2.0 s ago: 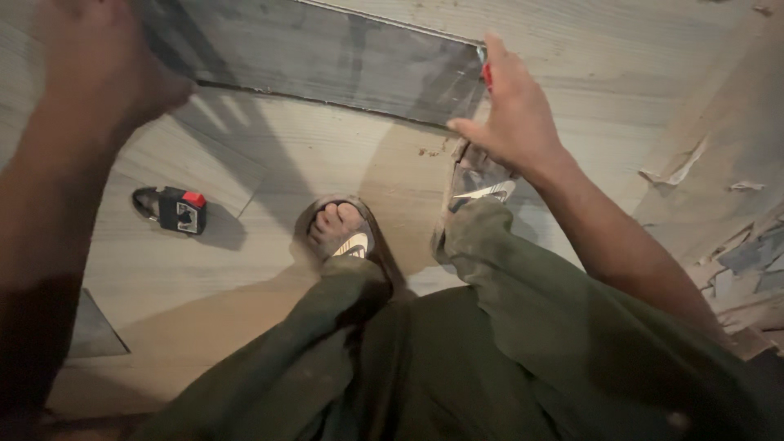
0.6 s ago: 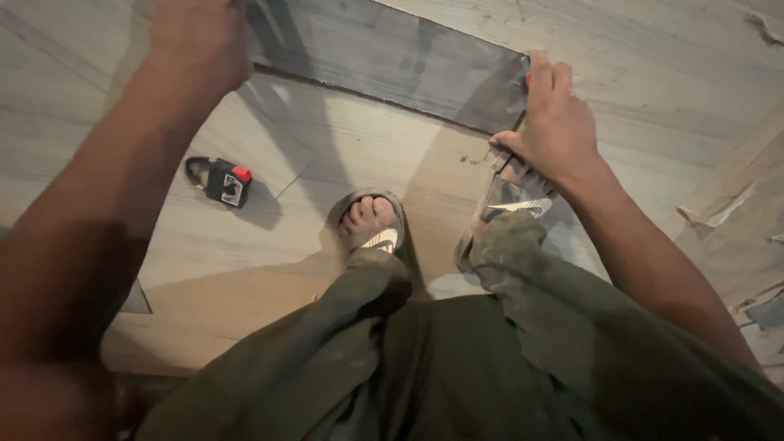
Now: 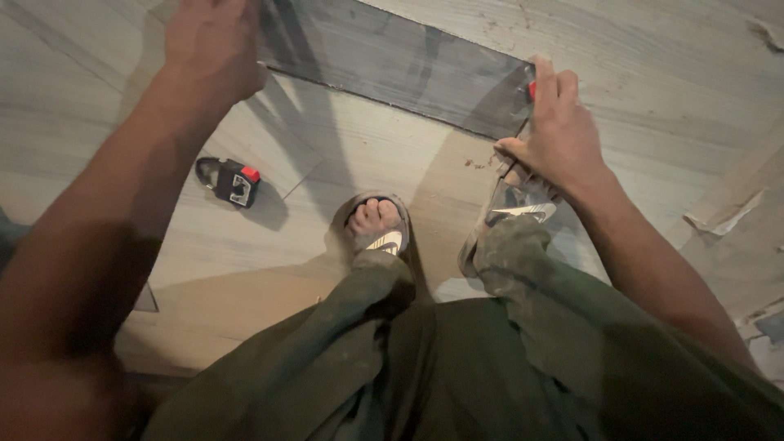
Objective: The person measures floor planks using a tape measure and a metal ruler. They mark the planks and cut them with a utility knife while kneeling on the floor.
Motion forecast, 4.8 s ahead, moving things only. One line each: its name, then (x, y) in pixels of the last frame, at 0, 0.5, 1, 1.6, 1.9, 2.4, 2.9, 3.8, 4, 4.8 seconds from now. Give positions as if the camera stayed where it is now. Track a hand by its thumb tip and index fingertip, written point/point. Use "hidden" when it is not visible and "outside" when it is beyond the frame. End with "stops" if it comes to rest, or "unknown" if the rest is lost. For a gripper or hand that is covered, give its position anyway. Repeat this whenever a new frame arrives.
red utility knife: (532, 91) (533, 89) (534, 97) (539, 93) (535, 93) (535, 87) (577, 99) (572, 78) (530, 95) (464, 162)
stack of dark grey planks: (394, 67) (399, 68) (390, 66) (389, 71) (383, 71) (383, 63) (385, 65) (387, 23) stops
light wood-grain plank: (251, 137) (251, 137) (251, 137) (251, 137) (251, 137) (251, 137) (251, 137) (251, 137) (251, 137) (277, 174)
left hand: (258, 64)/(252, 13) (246, 48)/(256, 10) (252, 75)/outside (250, 72)/outside (248, 67)/outside (247, 64)/outside (244, 66)/outside (257, 157)/(257, 95) (253, 145)/(263, 89) (408, 178)/(383, 128)
right hand: (499, 149)/(540, 59) (503, 144)/(540, 63) (501, 149)/(541, 68) (506, 146)/(545, 66) (502, 146)/(544, 66) (502, 144)/(544, 61) (534, 111)/(581, 69) (555, 77)/(569, 77) (507, 94)/(521, 89) (442, 174)/(438, 150)

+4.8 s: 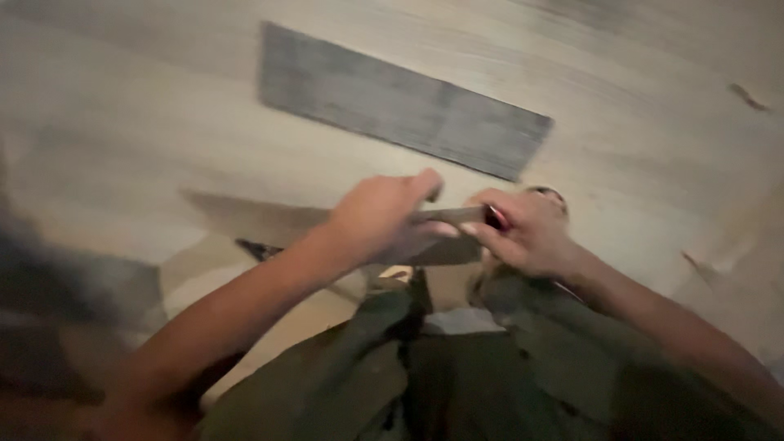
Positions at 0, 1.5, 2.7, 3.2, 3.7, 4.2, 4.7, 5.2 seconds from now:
red utility knife: (495, 218) (589, 172) (597, 170) (599, 167) (596, 172) (593, 161) (587, 160) (594, 156)
light wood-grain plank: (337, 227) (408, 148) (436, 156) (439, 158) (434, 158) (414, 156) (412, 158) (428, 157)
left hand: (449, 231)/(427, 190) (272, 99)/(266, 76) (310, 100)/(300, 79) (312, 99)/(301, 78) (312, 104)/(305, 81) (294, 114)/(289, 93) (294, 117)/(289, 97) (314, 114)/(306, 106)
right hand: (476, 229)/(471, 208) (570, 172)/(586, 153) (576, 179)/(595, 163) (574, 181)/(595, 162) (571, 180)/(590, 157) (566, 174)/(586, 157) stops

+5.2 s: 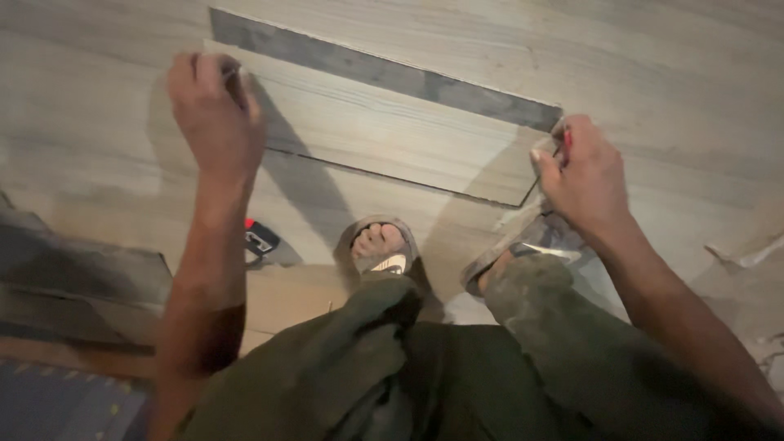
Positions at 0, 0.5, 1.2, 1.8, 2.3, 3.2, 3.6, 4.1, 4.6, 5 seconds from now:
red utility knife: (567, 142) (560, 136) outside (249, 77) (250, 81) (421, 124) (465, 135) (403, 162) (503, 176) (509, 187)
light wood-grain plank: (382, 132) (358, 137) (332, 162) (306, 183) (310, 182) (298, 138) (301, 146) (317, 173) stops
left hand: (241, 80)/(230, 71) (340, 122)/(224, 75) (346, 154)/(263, 118) (321, 142)/(242, 96) (310, 133)/(248, 97) (343, 134)/(248, 94) (335, 142)/(245, 109) (401, 173)/(396, 182) (478, 182)/(469, 174) (485, 183)/(479, 170)
right hand: (537, 154)/(558, 136) (524, 156)/(556, 129) outside (264, 91)/(276, 80) (262, 97)/(275, 85) (442, 141)/(444, 126) (470, 158)/(472, 140) (466, 219)/(478, 216) (471, 214)/(486, 210) (471, 216)/(487, 207)

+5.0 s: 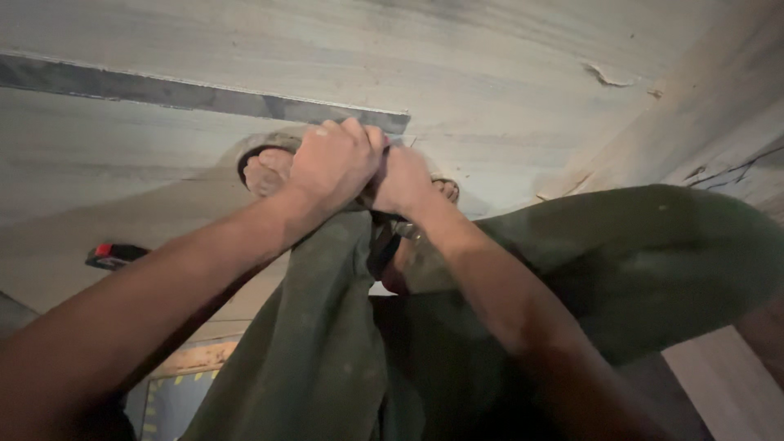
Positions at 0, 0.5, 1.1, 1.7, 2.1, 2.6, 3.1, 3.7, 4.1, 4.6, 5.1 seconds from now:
red utility knife: (383, 148) (385, 142) (276, 136) (231, 138) (234, 138) (240, 136) (244, 122) (250, 133) (114, 75) (186, 129) (92, 67)
light wood-grain plank: (184, 143) (184, 143) (184, 143) (184, 143) (184, 143) (184, 143) (184, 143) (184, 143) (184, 143) (184, 143) (153, 174)
narrow grey plank strip: hidden hidden hidden hidden hidden (224, 116) (225, 116) (229, 136) (299, 39) outside outside
left hand: (361, 147)/(354, 135) (357, 151)/(353, 142) (247, 157)/(242, 143) (208, 137)/(210, 109) (208, 132)/(206, 111) (213, 134)/(210, 108) (215, 131)/(207, 123) (226, 138)/(217, 139) (124, 74)/(112, 74) (202, 137)/(148, 103) (164, 131)/(38, 88)
right hand: (356, 180)/(370, 170) (361, 179)/(374, 173) (345, 167)/(374, 175) (341, 176)/(333, 116) (342, 172)/(338, 117) (340, 154)/(340, 119) (332, 141)/(326, 111) (336, 146)/(328, 140) (343, 44)/(333, 4) (198, 145)/(171, 114) (144, 85)/(118, 58)

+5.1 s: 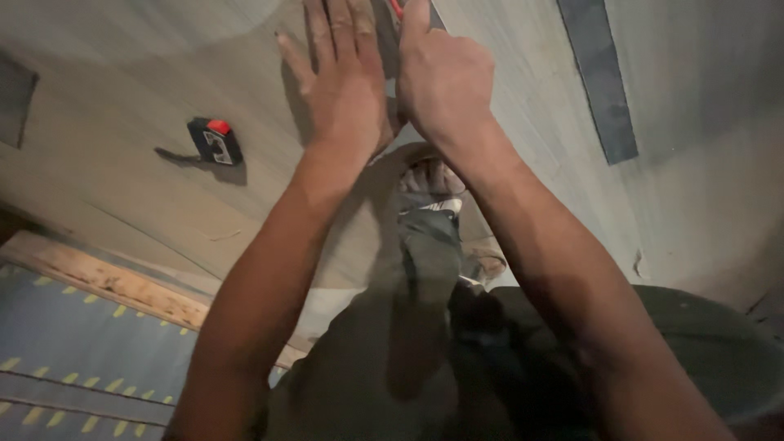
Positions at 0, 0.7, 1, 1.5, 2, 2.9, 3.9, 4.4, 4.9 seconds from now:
red utility knife: (397, 9) (381, 17) (463, 139) (507, 211) (500, 207) (521, 228) (487, 176) (494, 165) (511, 181)
light wood-grain plank: (386, 135) (395, 140) (411, 116) (444, 164) stops
left hand: (382, 89)/outside (384, 99)/(342, 1) (411, 105)/(339, 2) (444, 146)/(415, 87) (491, 213)/(486, 200) (504, 223)/(504, 212) (473, 172)/(489, 148) (468, 152)/(476, 144) (490, 155)/(493, 154)
right hand: (419, 53)/(426, 23) (405, 57)/(413, 29) (481, 165)/(486, 152) (501, 227)/(511, 211) (478, 239)/(477, 238) (470, 222)/(478, 207) (479, 219)/(473, 234) (500, 223)/(531, 195) (510, 213)/(518, 204)

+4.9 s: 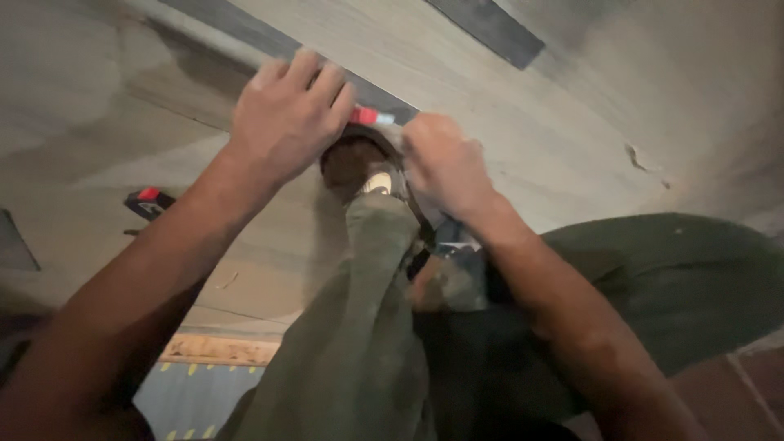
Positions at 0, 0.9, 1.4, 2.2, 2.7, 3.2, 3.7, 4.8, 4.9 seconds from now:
red utility knife: (365, 116) (201, 18) (190, 22) (439, 147) (381, 189) (464, 182) (409, 158) (352, 125) (349, 119)
light wood-grain plank: (288, 123) (278, 132) (275, 139) (294, 129) (324, 150) stops
narrow grey plank strip: (288, 80) (492, 27) stops
left hand: (330, 99)/(326, 96) (265, 109)/(162, 29) (257, 108)/(168, 31) (275, 111)/(165, 57) (386, 152)/(391, 149) (439, 195)/(436, 183) (458, 177)/(458, 164) (328, 128)/(330, 96) (322, 117)/(326, 98)
right hand: (414, 151)/(414, 139) (242, 45)/(244, 30) (235, 50)/(237, 41) (463, 159)/(466, 158) (424, 222)/(428, 209) (430, 204)/(436, 201) (424, 197)/(432, 173) (437, 184)/(456, 148) (433, 182)/(450, 146)

